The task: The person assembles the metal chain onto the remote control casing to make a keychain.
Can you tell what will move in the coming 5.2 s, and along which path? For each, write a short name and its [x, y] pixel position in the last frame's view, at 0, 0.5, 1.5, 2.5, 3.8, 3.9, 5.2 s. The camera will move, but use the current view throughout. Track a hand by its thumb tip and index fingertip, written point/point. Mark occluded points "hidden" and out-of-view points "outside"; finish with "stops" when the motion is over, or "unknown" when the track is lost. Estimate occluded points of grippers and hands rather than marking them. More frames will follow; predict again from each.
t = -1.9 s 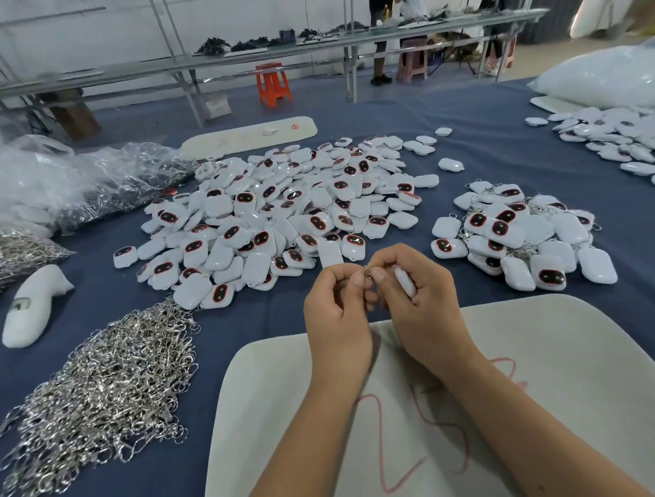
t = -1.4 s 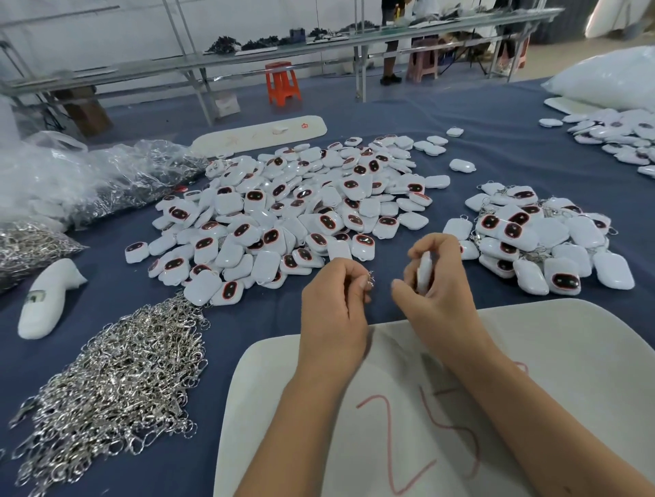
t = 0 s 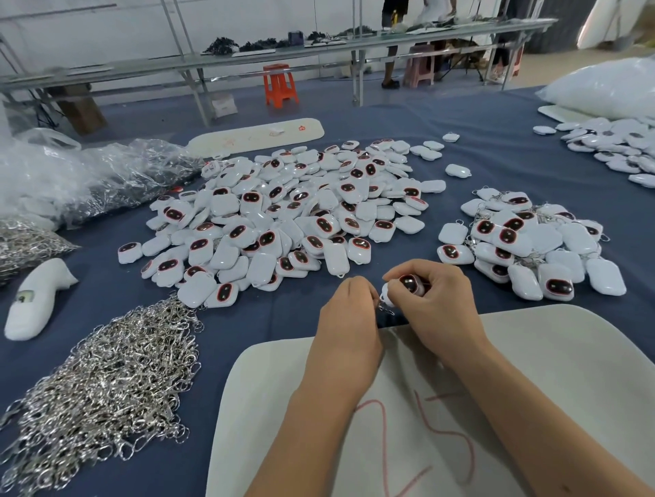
white remote casing with red-black button panel: [401, 289] [402, 287] [400, 284] [400, 273] stops
small metal keychain clasp: [385, 309] [379, 298] [374, 294] [374, 275] [372, 277] [372, 275] [377, 281]
left hand: [356, 320]/[374, 311] [360, 307]/[375, 304] [366, 289]/[372, 294] [370, 278]/[375, 283] [364, 283]/[374, 276] [363, 280]/[374, 276] [371, 282]/[378, 278]
right hand: [394, 285]/[385, 284] [393, 279]/[386, 276] [386, 276]/[398, 275] [392, 262]/[393, 261] [394, 259]/[389, 253] [398, 260]/[388, 250] [396, 260]/[386, 257]

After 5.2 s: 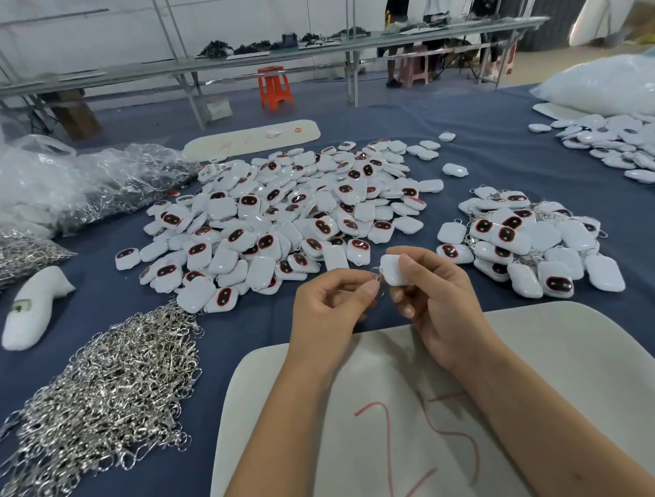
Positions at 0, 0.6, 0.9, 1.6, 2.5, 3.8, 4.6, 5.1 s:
white remote casing with red-black button panel: [398, 270] [389, 278] [391, 279] [433, 248] [432, 233] stops
small metal keychain clasp: [378, 283] [366, 284] [368, 288] [407, 263] hidden hidden hidden hidden
white remote casing with red-black button panel: [336, 258] [336, 258] [336, 258] [336, 258] [336, 258] hidden [404, 289] [399, 292]
left hand: [372, 284]/[379, 280] [361, 287]/[364, 295] [358, 294]/[361, 300] [360, 310]/[376, 302] [336, 294]/[345, 281] [77, 319]/[79, 310] [343, 303]/[346, 293] [352, 299]/[355, 297]
right hand: [396, 261]/[386, 258] [383, 269]/[386, 267] [384, 268]/[390, 270] [429, 253]/[441, 228] [399, 281]/[382, 260] [212, 339]/[208, 328] [367, 294]/[370, 286] [368, 294]/[366, 282]

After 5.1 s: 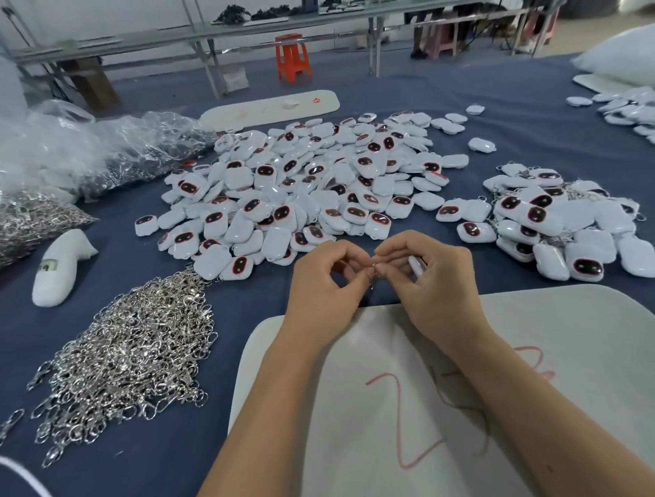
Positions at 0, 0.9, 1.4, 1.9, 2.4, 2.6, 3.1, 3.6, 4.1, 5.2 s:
white remote casing with red-black button panel: [417, 266] [421, 262] [421, 261] [419, 262] [419, 262] [420, 261] [422, 261] [421, 261] hidden [402, 244]
small metal keychain clasp: [372, 277] [373, 266] [372, 268] [372, 268] [373, 269] [374, 271] [375, 267] [374, 263] [382, 259] [377, 271]
left hand: [368, 272]/[370, 269] [362, 257]/[371, 258] [362, 258]/[372, 258] [361, 257]/[371, 260] [363, 257]/[371, 263] [362, 256]/[372, 261] [370, 255]/[373, 263] [361, 251]/[370, 256] [372, 244]/[379, 247] [367, 260]/[376, 268]
right hand: [384, 268]/[383, 255] [381, 258]/[375, 257] [381, 258]/[375, 258] [381, 255]/[373, 259] [381, 256]/[376, 262] [383, 257]/[376, 262] [382, 257]/[375, 261] [381, 258]/[378, 260] [389, 249]/[385, 252] [400, 244]/[401, 211]

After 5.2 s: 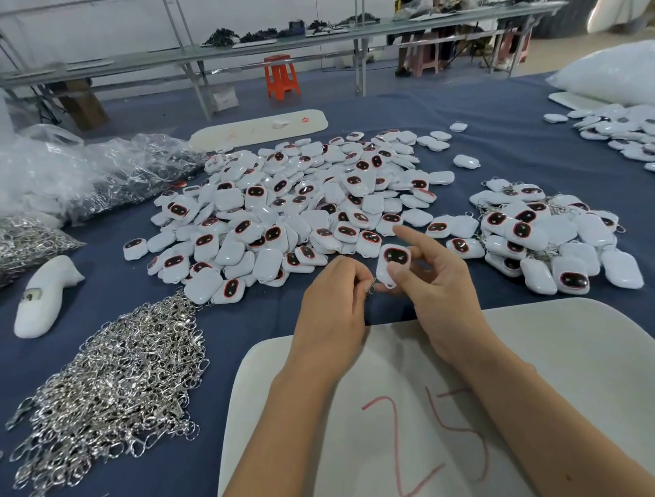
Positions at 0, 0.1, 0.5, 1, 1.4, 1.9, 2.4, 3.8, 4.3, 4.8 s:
white remote casing with red-black button panel: [393, 263] [399, 260] [398, 268] [393, 276] [401, 270] [400, 269] [408, 287] stops
left hand: [359, 281]/[368, 288] [362, 283]/[370, 291] [367, 289]/[374, 296] [360, 296]/[368, 296] [369, 282]/[376, 287] [370, 279]/[380, 271] [353, 267]/[358, 261] [364, 277]/[371, 280] stops
right hand: [391, 263]/[390, 231] [395, 257]/[394, 240] [388, 262]/[402, 257] [384, 271]/[403, 270] [391, 260]/[411, 262] [393, 258]/[408, 260] [403, 268]/[397, 277] [380, 271]/[373, 275] stops

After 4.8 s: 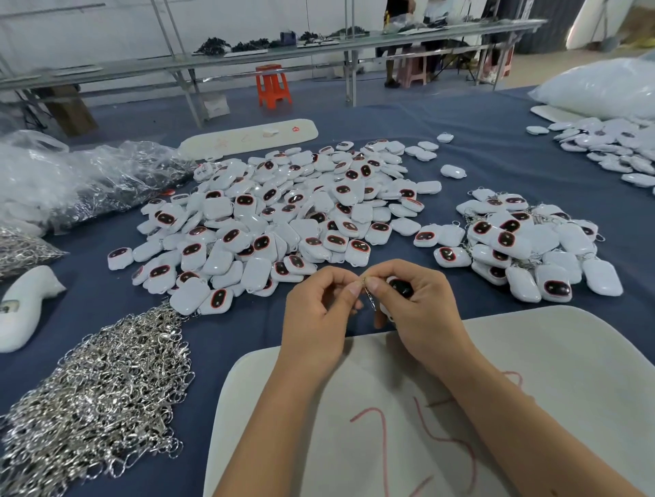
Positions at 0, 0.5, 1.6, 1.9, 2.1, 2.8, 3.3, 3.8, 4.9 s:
white remote casing with red-black button panel: [396, 293] [397, 300] [393, 283] [396, 285] [398, 285] [405, 282] [402, 284] [398, 278] [382, 285]
small metal keychain clasp: [369, 297] [375, 286] [378, 303] [381, 303] [383, 303] [389, 303] [388, 309] hidden [362, 299]
left hand: [354, 285]/[360, 290] [365, 274]/[372, 278] [367, 309]/[375, 312] [368, 311]/[376, 314] [372, 309]/[377, 315] [377, 300]/[383, 308] [375, 300]/[378, 308] [370, 290]/[373, 292] [347, 296]/[355, 301]
right hand: [370, 279]/[364, 286] [377, 269]/[370, 275] [387, 281]/[389, 269] [390, 286]/[390, 271] [392, 286]/[393, 271] [396, 283]/[401, 268] [395, 285]/[396, 270] [392, 274]/[397, 268] [364, 285]/[380, 273]

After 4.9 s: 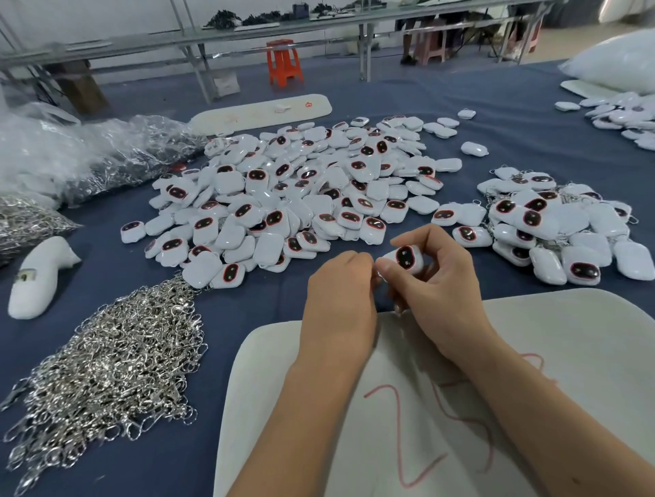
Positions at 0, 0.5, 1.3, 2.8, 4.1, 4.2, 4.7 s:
white remote casing with red-black button panel: [399, 262] [398, 247] [395, 251] [394, 255] [397, 250] [397, 250] [393, 254]
small metal keychain clasp: [377, 277] [378, 251] [372, 252] [365, 271] [373, 262] [379, 268] [369, 269]
left hand: [361, 273]/[370, 278] [374, 258]/[371, 252] [367, 260]/[374, 261] [352, 267]/[362, 259] [370, 267]/[375, 263] [371, 268]/[376, 266] [359, 270]/[361, 277]
right hand: [380, 262]/[397, 249] [393, 248]/[390, 231] [392, 245]/[397, 242] [390, 248]/[396, 247] [398, 243]/[390, 237] [398, 242]/[392, 236] [388, 246]/[391, 240]

